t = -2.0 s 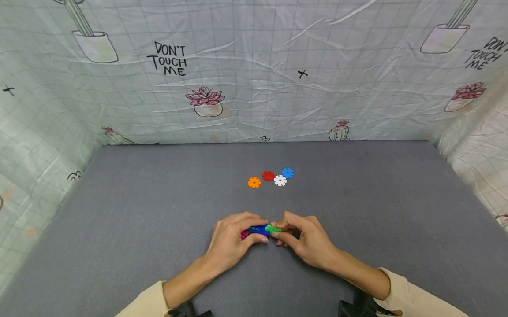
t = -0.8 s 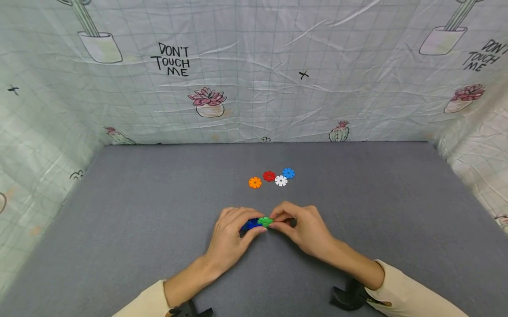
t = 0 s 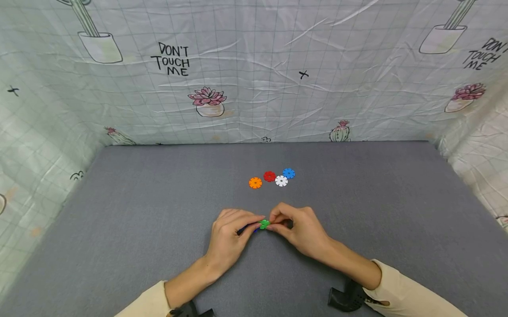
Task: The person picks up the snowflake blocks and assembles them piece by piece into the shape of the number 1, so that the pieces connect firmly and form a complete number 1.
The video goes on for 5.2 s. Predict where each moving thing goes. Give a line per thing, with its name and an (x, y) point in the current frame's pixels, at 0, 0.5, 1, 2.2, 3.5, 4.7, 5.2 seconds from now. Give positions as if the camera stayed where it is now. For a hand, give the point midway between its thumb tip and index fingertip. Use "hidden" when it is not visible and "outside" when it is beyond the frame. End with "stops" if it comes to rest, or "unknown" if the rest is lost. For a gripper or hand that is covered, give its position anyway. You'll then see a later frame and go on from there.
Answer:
white snowflake block: (281, 180) (281, 180) (281, 181) (284, 182) (281, 207) (273, 221) (272, 224)
right hand: (269, 227) (276, 216) (280, 187) (278, 181) (278, 207) (270, 221) (268, 223)

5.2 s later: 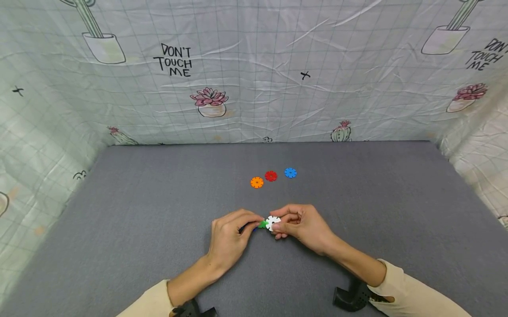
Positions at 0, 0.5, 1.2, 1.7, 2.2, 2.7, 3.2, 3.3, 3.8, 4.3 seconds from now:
right hand: (270, 222) (268, 224) (273, 217) (273, 219) (273, 221) (275, 219) (287, 186) (288, 180) (289, 171) (288, 172)

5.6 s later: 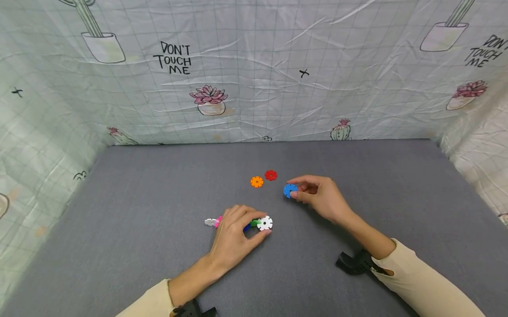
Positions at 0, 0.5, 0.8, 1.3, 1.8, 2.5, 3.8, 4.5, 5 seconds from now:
light blue snowflake block: (291, 190) (285, 210) (282, 218) (278, 224) (276, 226) (274, 225) (269, 223) stops
right hand: (289, 190) (283, 210) (280, 218) (276, 223) (274, 226) (270, 226) (272, 222) (268, 224) (275, 213)

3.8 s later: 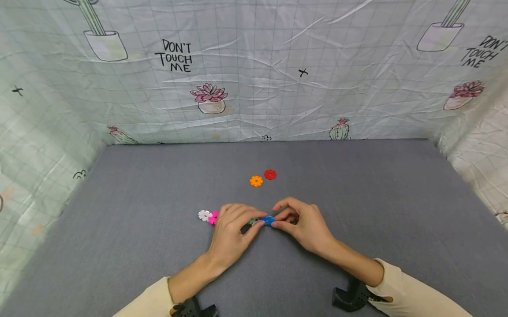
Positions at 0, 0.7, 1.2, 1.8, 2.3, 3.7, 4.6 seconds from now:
orange snowflake block: (256, 180) (256, 180) (256, 180) (256, 180) (255, 180) (270, 191) (278, 214)
right hand: (271, 219) (267, 221) (274, 210) (267, 184) (253, 179) (267, 190) (276, 213)

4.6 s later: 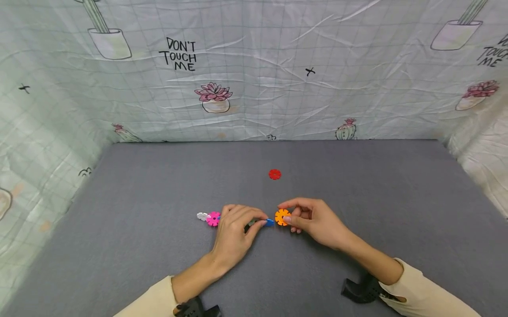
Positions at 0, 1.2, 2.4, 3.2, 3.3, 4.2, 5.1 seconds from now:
light blue snowflake block: (269, 223) (269, 222) (264, 224) (262, 223) (262, 223) (261, 216) (253, 216)
orange snowflake block: (283, 217) (279, 223) (274, 224) (272, 225) (272, 225) (270, 218) (263, 217)
right hand: (280, 215) (277, 222) (270, 221) (268, 222) (268, 222) (272, 213) (271, 205)

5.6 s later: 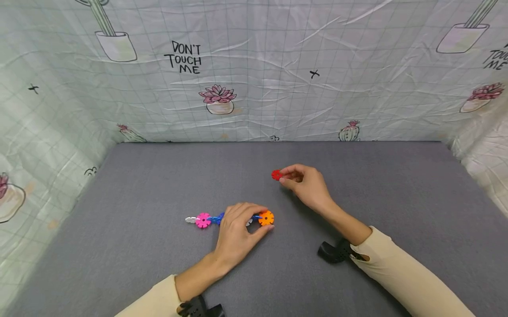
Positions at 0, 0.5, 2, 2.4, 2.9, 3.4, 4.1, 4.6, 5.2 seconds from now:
red snowflake block: (277, 175) (278, 176) (280, 178) (280, 188) (282, 201) (282, 216) (279, 218) stops
right hand: (279, 178) (275, 174) (277, 174) (279, 187) (281, 202) (282, 217) (278, 220) (275, 220) (274, 222)

